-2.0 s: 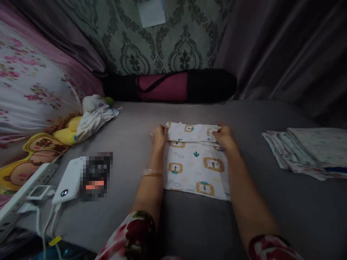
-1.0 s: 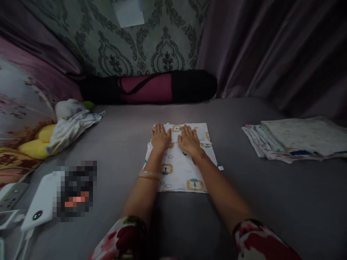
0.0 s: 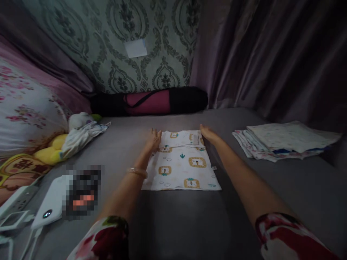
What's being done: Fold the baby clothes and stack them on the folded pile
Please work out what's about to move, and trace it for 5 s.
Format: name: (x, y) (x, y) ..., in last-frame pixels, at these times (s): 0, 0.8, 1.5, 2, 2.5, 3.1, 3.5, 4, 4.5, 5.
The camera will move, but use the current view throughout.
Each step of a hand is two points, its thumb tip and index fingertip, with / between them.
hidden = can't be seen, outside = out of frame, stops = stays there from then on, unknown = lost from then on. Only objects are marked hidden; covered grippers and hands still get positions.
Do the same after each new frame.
left hand: (160, 132)/(157, 130) (171, 137)/(166, 131) (168, 139)/(165, 133) (165, 141)/(162, 134) (161, 135)/(160, 131) (171, 142)/(172, 135) (176, 139)/(176, 133) (166, 147)/(163, 139) (158, 170)/(156, 156) (145, 194)/(150, 189)
right hand: (199, 125)/(197, 130) (187, 137)/(187, 130) (170, 143)/(169, 136) (183, 136)/(183, 130) (189, 135)/(188, 130) (182, 143)/(178, 137) (178, 140)/(177, 133) (187, 149)/(186, 140) (198, 175)/(192, 163) (220, 196)/(210, 189)

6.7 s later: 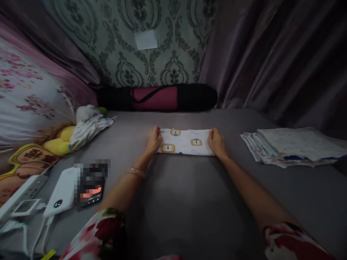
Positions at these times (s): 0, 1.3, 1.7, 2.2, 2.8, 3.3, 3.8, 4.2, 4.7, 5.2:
left hand: (159, 132)/(161, 130) (159, 147)/(156, 146) (157, 149)/(155, 146) (182, 140)/(181, 132) (182, 138)/(181, 134) (182, 136)/(181, 131) (181, 138)/(178, 131) (179, 137)/(173, 130) (173, 136)/(166, 131) (167, 135)/(162, 131)
right hand: (211, 132)/(209, 130) (210, 148)/(212, 144) (212, 149)/(211, 146) (183, 138)/(183, 129) (184, 137)/(183, 133) (181, 141)/(181, 133) (185, 139)/(186, 131) (188, 138)/(190, 130) (191, 136)/(196, 130) (199, 136)/(201, 130)

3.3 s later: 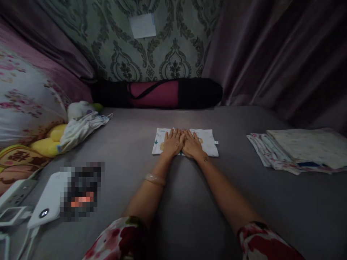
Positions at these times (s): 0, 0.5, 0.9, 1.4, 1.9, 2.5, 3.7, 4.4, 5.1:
left hand: (183, 136)/(181, 131) (181, 139)/(179, 131) (179, 138)/(172, 130) (172, 136)/(165, 131) (166, 136)/(161, 130) (180, 139)/(174, 131) (154, 125)/(159, 128) (160, 126)/(164, 126) (180, 137)/(175, 129)
right hand: (181, 142)/(181, 132) (186, 140)/(187, 131) (189, 138)/(191, 130) (192, 136)/(197, 129) (201, 136)/(203, 130) (193, 138)/(195, 130) (170, 140)/(174, 131) (164, 135)/(166, 128) (195, 136)/(196, 130)

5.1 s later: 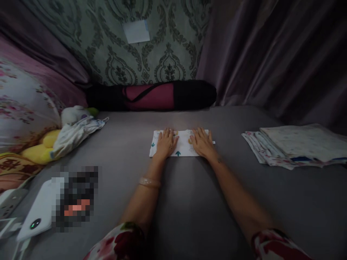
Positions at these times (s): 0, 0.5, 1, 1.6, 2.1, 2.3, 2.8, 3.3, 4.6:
white lion-print baby garment: (182, 143) (182, 143) (182, 143) (184, 132) (184, 139) (183, 141) (182, 145) stops
left hand: (177, 137)/(172, 130) (160, 135)/(162, 129) (158, 135)/(160, 132) (156, 123)/(157, 121) (153, 143)/(158, 143) (150, 145)/(158, 147) (174, 141)/(178, 136) (181, 141)/(175, 134) (177, 140)/(169, 134)
right hand: (191, 137)/(192, 130) (201, 132)/(200, 128) (203, 134)/(202, 131) (213, 124)/(211, 121) (212, 142)/(207, 142) (215, 147)/(206, 147) (190, 136)/(187, 130) (186, 142)/(187, 134) (194, 141)/(194, 133)

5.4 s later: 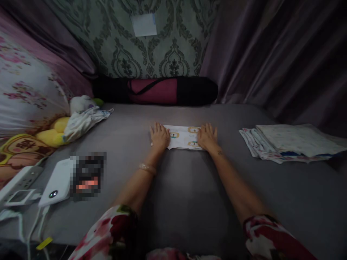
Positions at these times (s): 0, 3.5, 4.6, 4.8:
white lion-print baby garment: (183, 137) outside outside (316, 134)
left hand: (169, 130)/(163, 125) (293, 125)/(286, 125) (270, 137)/(269, 136) (252, 138)/(248, 138)
right hand: (198, 131)/(201, 125) outside unknown

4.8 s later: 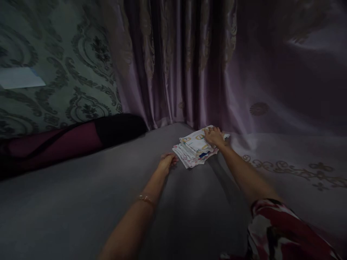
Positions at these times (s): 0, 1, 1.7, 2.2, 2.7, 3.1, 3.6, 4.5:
white lion-print baby garment: (198, 139) (172, 156) stops
white baby garment with tie strings: hidden outside outside outside outside outside (60, 193) (103, 192)
left hand: (178, 153)/(176, 154) (97, 210)/(101, 207) outside unknown
right hand: (205, 131)/(208, 130) (156, 163)/(154, 163) (124, 196)/(123, 188) (123, 197)/(121, 191) (123, 196)/(121, 190) (120, 195)/(115, 192) (93, 178)/(97, 181) (119, 175)/(117, 171)

